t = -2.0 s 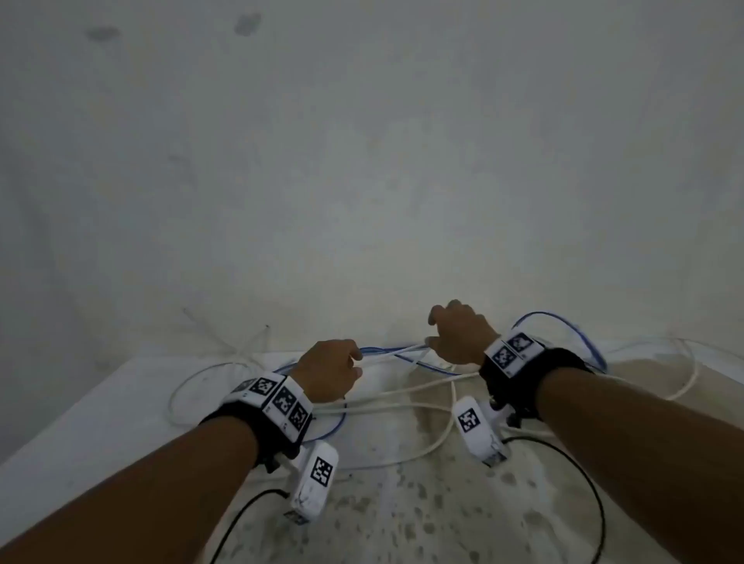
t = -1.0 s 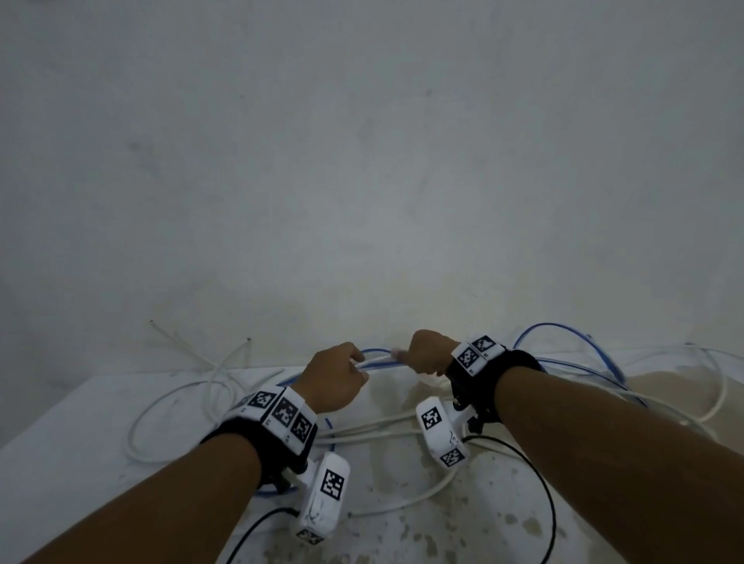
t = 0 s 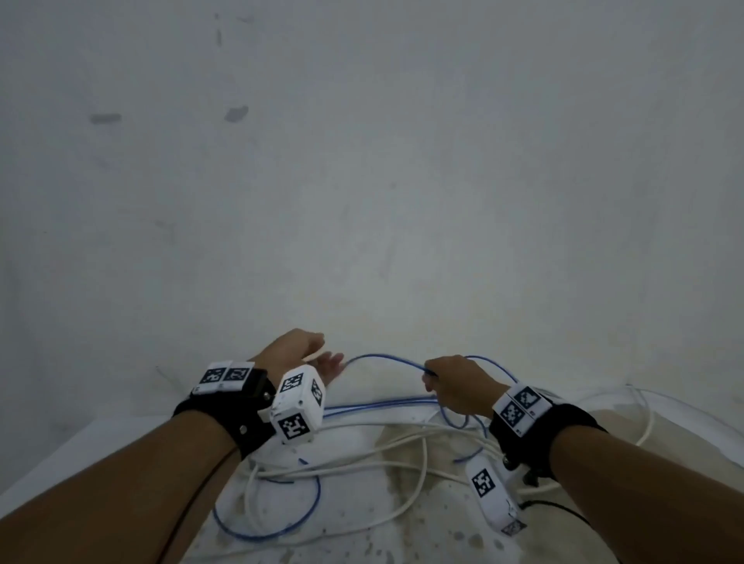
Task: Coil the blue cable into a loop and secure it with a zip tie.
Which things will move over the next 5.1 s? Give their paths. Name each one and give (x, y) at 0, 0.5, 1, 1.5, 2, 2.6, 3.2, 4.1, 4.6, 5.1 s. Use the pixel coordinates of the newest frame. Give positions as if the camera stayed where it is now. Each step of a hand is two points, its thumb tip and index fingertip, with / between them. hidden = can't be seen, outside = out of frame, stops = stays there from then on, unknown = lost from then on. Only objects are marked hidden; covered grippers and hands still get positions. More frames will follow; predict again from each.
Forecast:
translucent blue cable: (389, 357) (392, 379) (356, 390) (327, 410) (279, 525) (309, 527) (387, 499) (323, 432) (316, 439) (319, 461)
left hand: (327, 341)/(325, 347) (322, 358)/(331, 349) (213, 357)/(220, 351) (169, 377)/(183, 381) (168, 403)/(182, 406) (206, 355)/(220, 359) (306, 341)/(314, 348) (265, 403)/(281, 394) (257, 395)/(279, 391) (321, 390)/(338, 385)
right hand: (429, 377)/(435, 389) (431, 391)/(447, 408) (485, 372)/(478, 379) unknown

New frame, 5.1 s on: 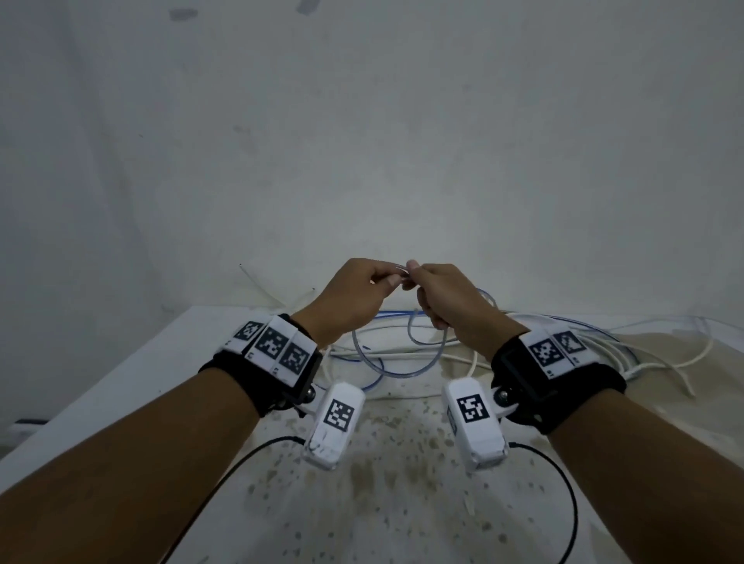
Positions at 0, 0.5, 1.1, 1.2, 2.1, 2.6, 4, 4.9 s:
translucent blue cable: (400, 326) (404, 304) (394, 314) (395, 310) (396, 306) (384, 312) (384, 324) (388, 326)
left hand: (398, 275)/(412, 274) (385, 256)/(397, 266) (402, 254)/(405, 267) (399, 249)/(397, 270) (395, 252)/(396, 263) (384, 260)/(386, 272) (389, 269)/(382, 292) (382, 271)/(388, 291)
right hand: (411, 259)/(403, 287) (426, 257)/(410, 252) (402, 262)/(402, 271) (404, 261)/(402, 265) (405, 265)/(401, 260) (409, 264)/(400, 279) (403, 268)/(398, 300) (405, 274)/(402, 300)

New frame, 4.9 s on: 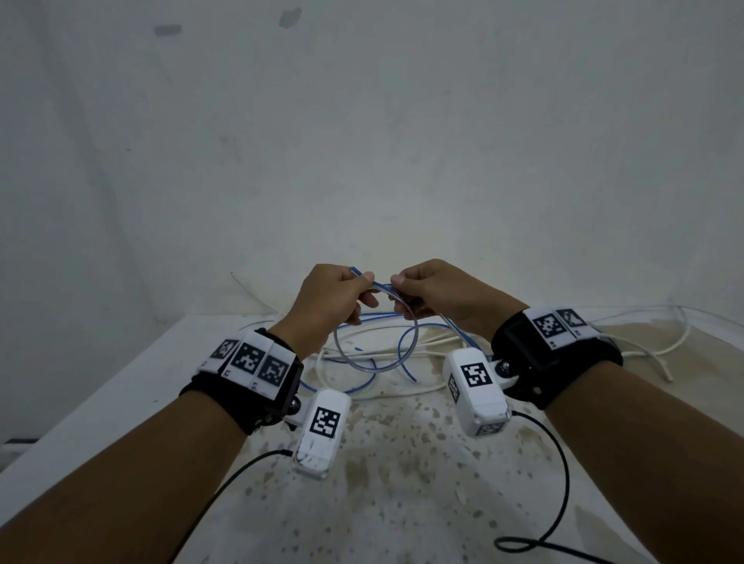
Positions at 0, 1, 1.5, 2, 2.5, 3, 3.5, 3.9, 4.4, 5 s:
translucent blue cable: (377, 326) (381, 326) (381, 326) (382, 327) (389, 325) (423, 242) (460, 248) (421, 256) (399, 263) (389, 277)
left hand: (369, 273)/(376, 292) (374, 270)/(381, 291) (367, 271)/(374, 293) (376, 267)/(377, 291) (374, 268)/(382, 287) (423, 272)/(451, 289) (420, 254)/(432, 267) (385, 228)/(398, 242) (357, 229)/(374, 235) (363, 229)/(382, 240)
right hand: (391, 275)/(389, 300) (380, 279)/(383, 299) (394, 283)/(388, 302) (376, 276)/(376, 306) (389, 274)/(398, 294) (460, 205)/(452, 225) (507, 220)/(496, 236) (464, 229)/(457, 249) (423, 233)/(422, 258) (409, 243)/(414, 269)

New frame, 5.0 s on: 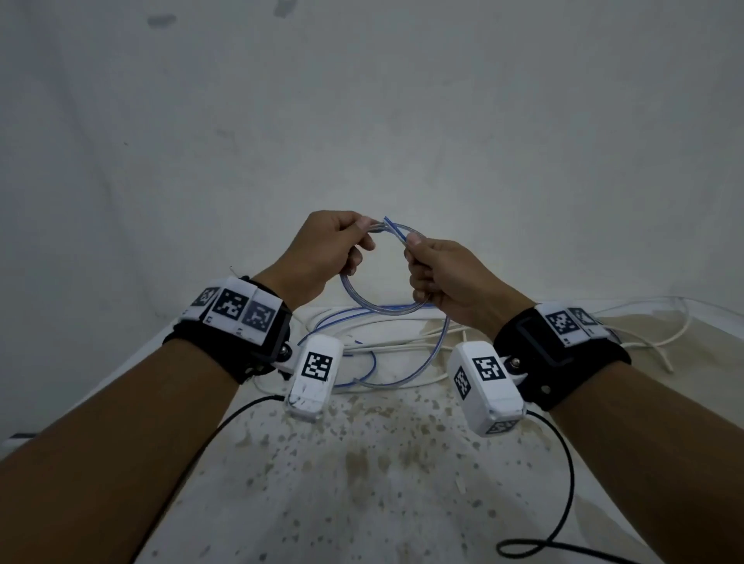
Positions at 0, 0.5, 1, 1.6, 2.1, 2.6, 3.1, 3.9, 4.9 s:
translucent blue cable: (387, 269) (384, 279) (381, 281) (383, 280) (384, 282) (413, 249) (403, 237) (382, 259) (370, 277)
left hand: (361, 220)/(380, 231) (387, 221)/(382, 254) (385, 218)/(365, 254) (387, 214)/(386, 237) (385, 213)/(390, 236) (391, 225)/(379, 246) (367, 248)/(380, 252) (351, 214)/(368, 220) (357, 227)/(363, 232)
right hand: (408, 235)/(413, 260) (406, 241)/(411, 266) (416, 229)/(405, 268) (406, 228)/(410, 253) (406, 245)/(389, 263) (449, 208)/(441, 235) (451, 212)/(439, 236) (414, 229)/(415, 260) (398, 242)/(385, 263)

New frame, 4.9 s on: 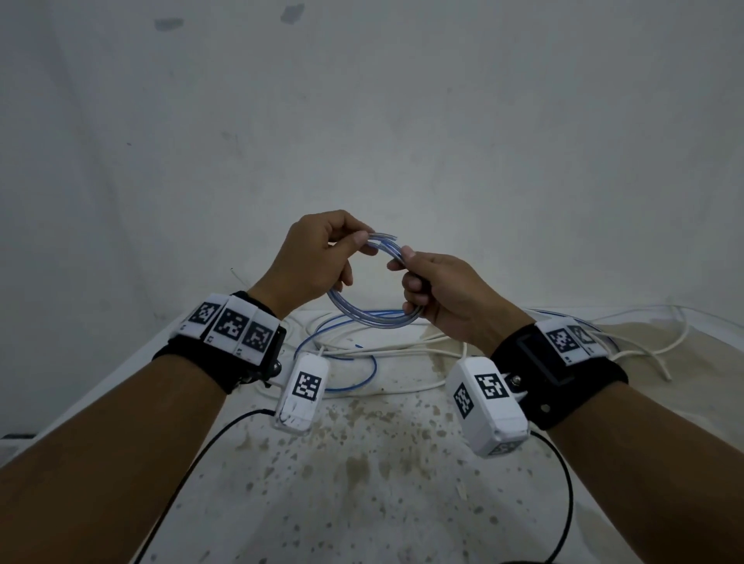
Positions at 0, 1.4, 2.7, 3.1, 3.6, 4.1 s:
translucent blue cable: (374, 281) (375, 294) (394, 323) (414, 331) (468, 341) (546, 358)
left hand: (362, 232)/(368, 236) (382, 261)/(380, 259) (405, 277)/(399, 289) (423, 290)/(416, 303) (487, 300)/(481, 312) (566, 315)/(560, 326)
right hand: (403, 247)/(390, 268) (408, 249)/(391, 279) (412, 279)/(402, 301) (430, 288)/(424, 312) (503, 288)/(487, 326) outside

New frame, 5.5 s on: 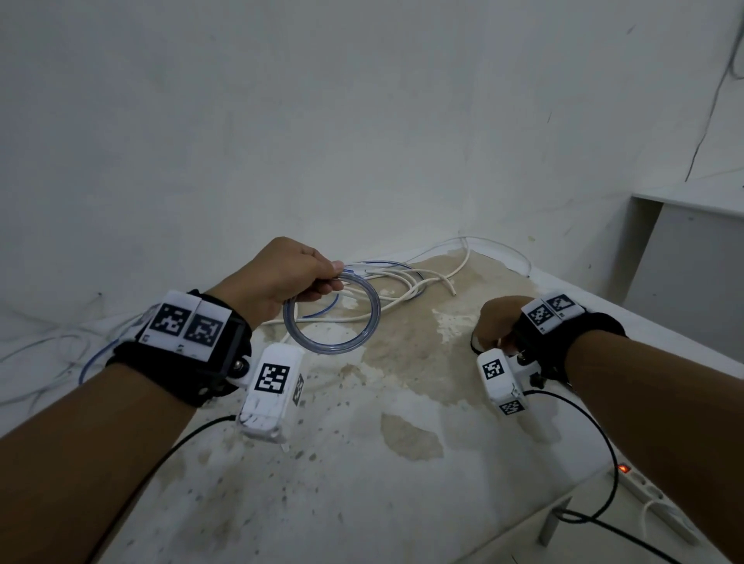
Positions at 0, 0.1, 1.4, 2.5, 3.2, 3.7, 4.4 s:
translucent blue cable: (332, 312) (330, 311) (217, 323) (193, 309) (202, 324) (196, 327) (180, 341)
black zip tie: (474, 347) (456, 341) (223, 262) (186, 264) (200, 248) (206, 285) (205, 295)
left hand: (340, 266)/(337, 277) (338, 267)/(336, 278) (219, 272)/(216, 286) (186, 254)/(191, 268) (186, 269)/(192, 282) (184, 272)/(186, 287) (193, 285)/(198, 304)
right hand: (487, 352)/(484, 349) (498, 342)/(503, 346) (227, 257)/(220, 251) (204, 276)/(190, 259) (194, 237)/(199, 250) (202, 259)/(191, 256) (208, 270)/(190, 278)

